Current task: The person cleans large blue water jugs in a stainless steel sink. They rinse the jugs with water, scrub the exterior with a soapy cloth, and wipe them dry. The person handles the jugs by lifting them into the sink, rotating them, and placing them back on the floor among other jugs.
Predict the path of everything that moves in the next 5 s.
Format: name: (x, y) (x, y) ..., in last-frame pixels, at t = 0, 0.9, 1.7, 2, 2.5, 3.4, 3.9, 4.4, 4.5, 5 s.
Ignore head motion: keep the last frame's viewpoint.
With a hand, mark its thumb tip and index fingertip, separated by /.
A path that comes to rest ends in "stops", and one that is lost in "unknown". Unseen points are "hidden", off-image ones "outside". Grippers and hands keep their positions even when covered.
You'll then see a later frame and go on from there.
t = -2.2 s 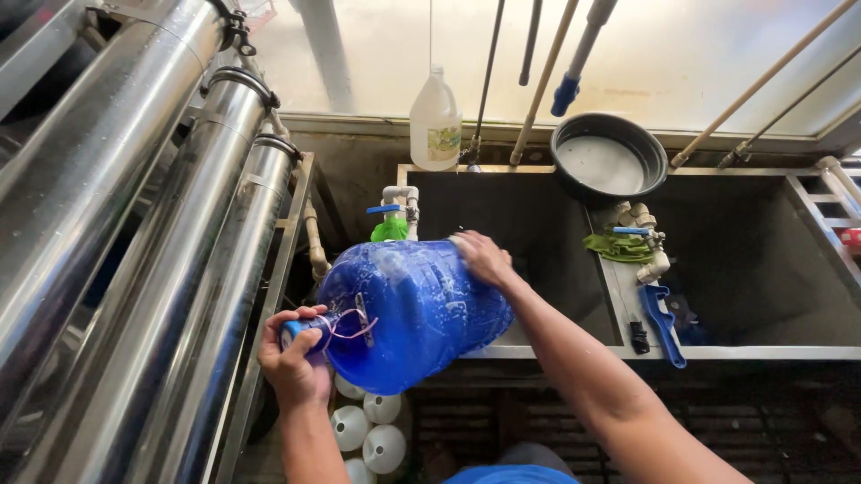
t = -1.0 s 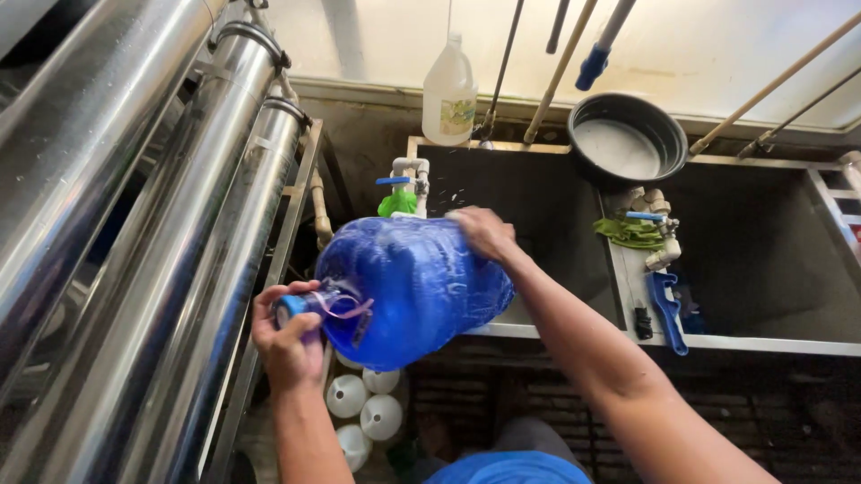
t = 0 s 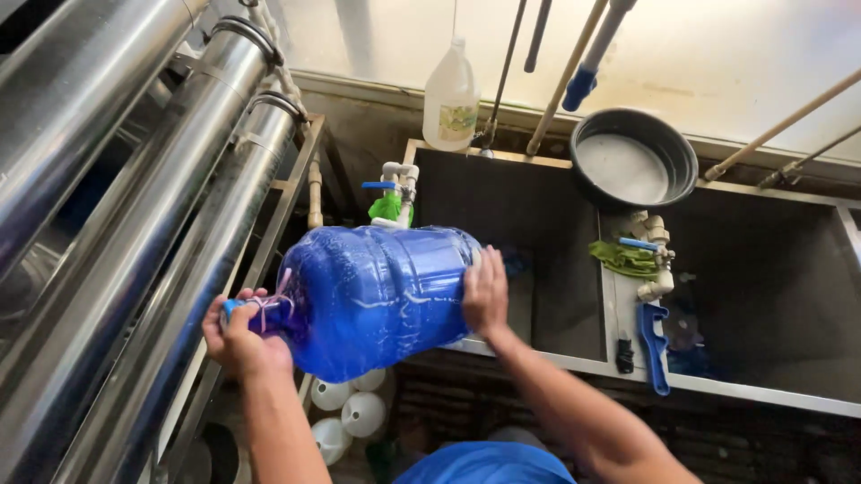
large blue water jug: (377, 298) (384, 296) (390, 298) (393, 296) (393, 303) (377, 299) (367, 283) (371, 302) (369, 295) (380, 292)
white scrubbing cloth: (476, 259) (420, 280) (490, 282) (386, 265) (377, 242) (361, 204) (372, 297) (371, 198) (383, 202) (370, 230)
left hand: (257, 305)/(226, 294) (262, 284)/(238, 287) (277, 291)/(247, 290) (284, 290)/(258, 290) (337, 313)/(311, 291) (342, 304)/(323, 278) (245, 265)/(217, 272) (335, 311)/(318, 288) (308, 291)/(282, 271) (307, 275)/(290, 271)
right hand: (466, 274)/(476, 256) (410, 291)/(429, 257) (479, 293)/(498, 270) (387, 286)/(393, 248) (371, 225)/(358, 222) (375, 209)/(356, 202) (373, 308)/(383, 264) (378, 202)/(360, 202) (383, 214)/(370, 203) (372, 245)/(368, 220)

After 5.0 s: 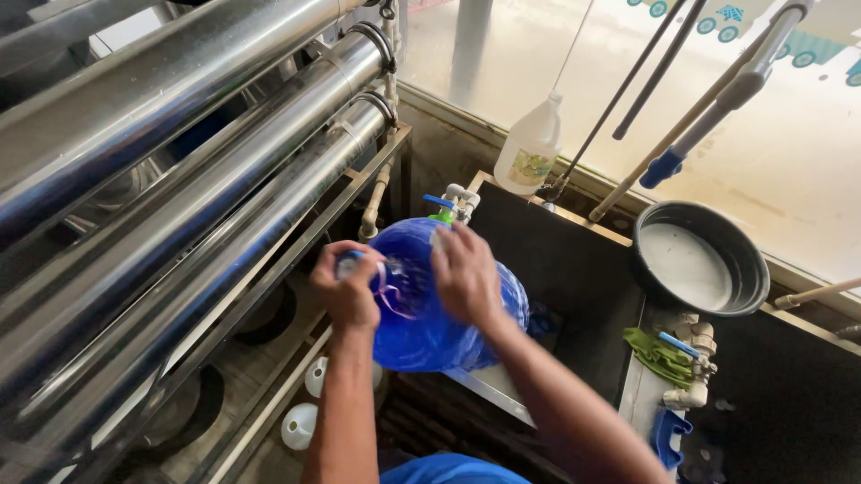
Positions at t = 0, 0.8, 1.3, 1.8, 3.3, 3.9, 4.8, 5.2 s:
large blue water jug: (433, 296) (425, 303) (415, 308) (419, 302) (424, 314) (440, 307) (431, 306) (432, 305)
white scrubbing cloth: (439, 239) (477, 283) (496, 305) hidden (503, 358) (440, 243) (495, 272) (505, 285)
left hand: (375, 258)/(363, 249) (369, 281)/(363, 268) (311, 281)/(287, 282) (359, 300)/(338, 273) (316, 273)/(310, 276) (358, 303)/(347, 273) (328, 269)/(325, 266) (325, 285)/(317, 269)
right hand: (436, 253)/(440, 230) (403, 258)/(397, 237) (486, 312)/(504, 290) (421, 251)/(408, 239) (497, 366)/(518, 341) (444, 249)/(436, 242) (502, 268)/(498, 274) (514, 294)/(514, 283)

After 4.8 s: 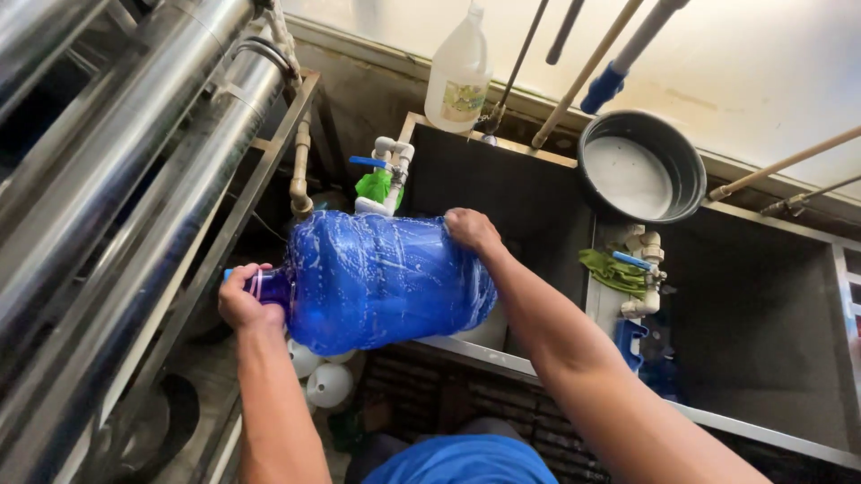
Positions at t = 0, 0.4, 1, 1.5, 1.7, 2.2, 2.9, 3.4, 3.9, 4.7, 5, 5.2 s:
white scrubbing cloth: (448, 222) (458, 239) (421, 237) (378, 235) (443, 283) (455, 265) (469, 244) (464, 219) (464, 260) (407, 231) (385, 220) (370, 213)
left hand: (251, 268)/(247, 264) (242, 296)/(230, 277) (238, 261)/(238, 266) (269, 279)/(248, 262) (238, 258)/(235, 262) (269, 264)/(258, 252) (254, 251)/(245, 252) (236, 282)/(226, 256) (238, 251)/(233, 266) (237, 256)/(230, 270) (247, 259)/(238, 265) (260, 259)/(243, 261)
right hand: (453, 217)/(452, 223) (468, 247)/(467, 234) (455, 207)/(463, 204) (383, 263)/(381, 231) (438, 296)/(446, 265) (422, 203)/(428, 209) (467, 251)/(468, 232) (467, 219)/(462, 212) (462, 267)/(466, 246) (424, 281)/(416, 262) (418, 209)/(422, 208) (374, 230)/(379, 215)

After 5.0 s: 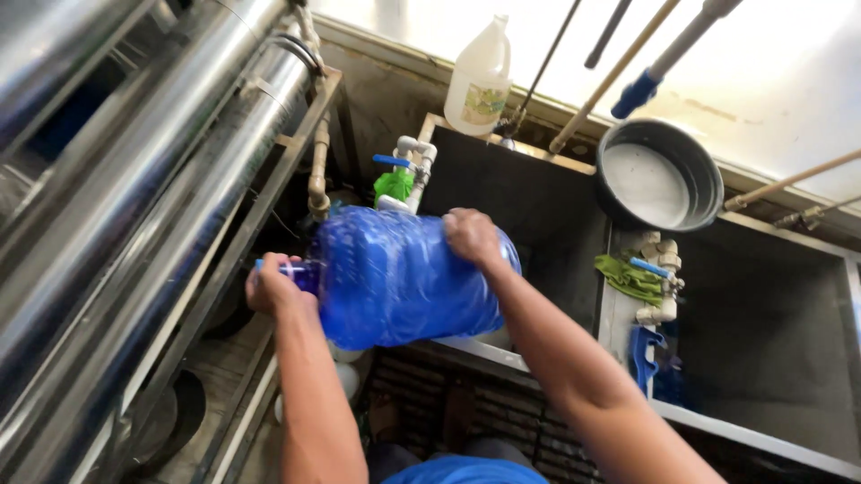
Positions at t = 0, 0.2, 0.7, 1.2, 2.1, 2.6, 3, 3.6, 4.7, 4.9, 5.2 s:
large blue water jug: (404, 278) (416, 281) (419, 276) (422, 281) (407, 282) (410, 285) (407, 279) (411, 274) (394, 278) (385, 279) (380, 281)
white scrubbing cloth: (418, 222) (404, 214) (508, 254) (428, 219) (490, 230) (421, 293) (499, 240) (528, 276) (513, 267) (506, 263) (469, 223)
left hand: (276, 255)/(265, 260) (291, 256)/(272, 257) (292, 252)/(281, 253) (294, 256)/(284, 256) (284, 278)/(271, 265) (274, 257)/(268, 261) (272, 253)/(270, 258) (278, 252)/(274, 252) (256, 252)/(258, 253) (252, 237)/(255, 247) (255, 231)/(251, 240)
right hand: (448, 212)/(450, 211) (408, 232)/(412, 217) (503, 268)/(513, 243) (429, 215)/(428, 213) (488, 227)/(489, 228) (418, 310)/(426, 274) (499, 235)/(499, 226) (521, 273)/(524, 264) (505, 266)/(522, 250) (494, 266)/(508, 251) (477, 218)/(469, 213)

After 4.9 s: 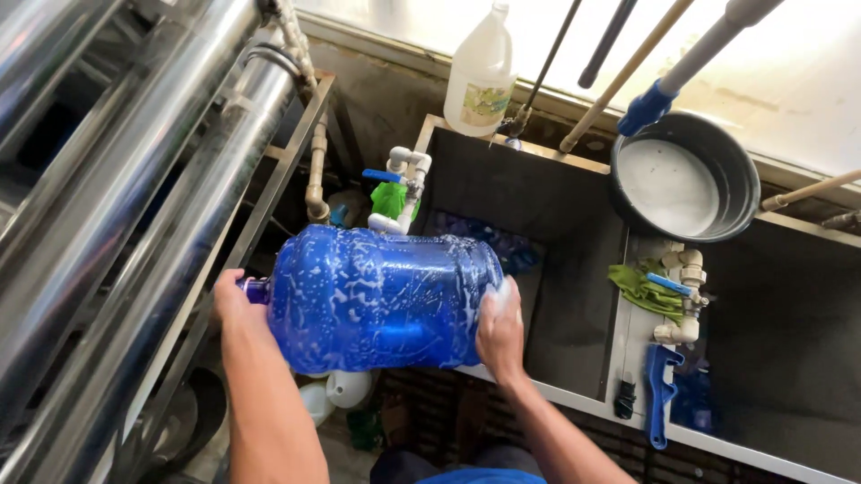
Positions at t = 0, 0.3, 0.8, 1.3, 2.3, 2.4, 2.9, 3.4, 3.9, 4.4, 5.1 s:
large blue water jug: (381, 298) (376, 300) (357, 306) (368, 303) (377, 307) (378, 312) (365, 357) (351, 422) (395, 337) (454, 363) outside
white scrubbing cloth: (502, 293) (465, 240) (476, 252) (488, 265) hidden hidden hidden hidden (527, 331) (585, 348) (858, 471)
left hand: (237, 266)/(242, 274) (241, 257)/(239, 266) (232, 275)/(240, 278) (244, 284)/(255, 287) (223, 284)/(215, 296) (223, 290)/(216, 299) (277, 291)/(239, 284) (312, 413)/(299, 385) (258, 323)/(244, 311) (308, 312)/(285, 280) outside
right hand: (487, 297)/(504, 278) (473, 236)/(466, 228) (474, 313)/(452, 312) (465, 279)/(497, 254) (503, 311)/(485, 319) (520, 283)/(503, 294) (381, 272)/(386, 239) (419, 262)/(408, 243) (544, 318)/(527, 330) (602, 330)/(576, 347) outside

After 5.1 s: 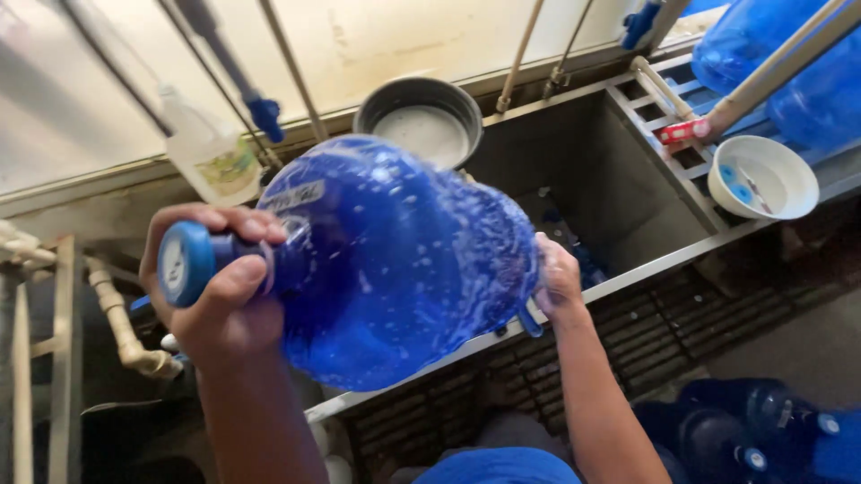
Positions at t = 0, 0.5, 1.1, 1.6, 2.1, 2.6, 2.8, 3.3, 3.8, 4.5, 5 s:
large blue water jug: (383, 262) (586, 156) (557, 211) (542, 245) (553, 259) (553, 259) (553, 259) (553, 259) (553, 259) hidden hidden
white scrubbing cloth: (541, 273) (590, 265) (587, 270) (599, 267) (618, 288) (600, 352) (598, 377) outside outside outside outside
left hand: (252, 263)/(222, 228) (608, 114)/(591, 98) (563, 208)/(546, 201) (547, 257)/(535, 244) (552, 263)/(539, 251) (559, 287)/(557, 279) (560, 303)/(561, 296) (626, 420)/(629, 412) outside outside outside
right hand: (543, 236)/(530, 238) (611, 241)/(593, 234) (600, 252)/(586, 257) (616, 255)/(600, 254) (633, 281)/(616, 272) (619, 350)/(615, 339) (610, 378)/(613, 369) outside outside outside outside

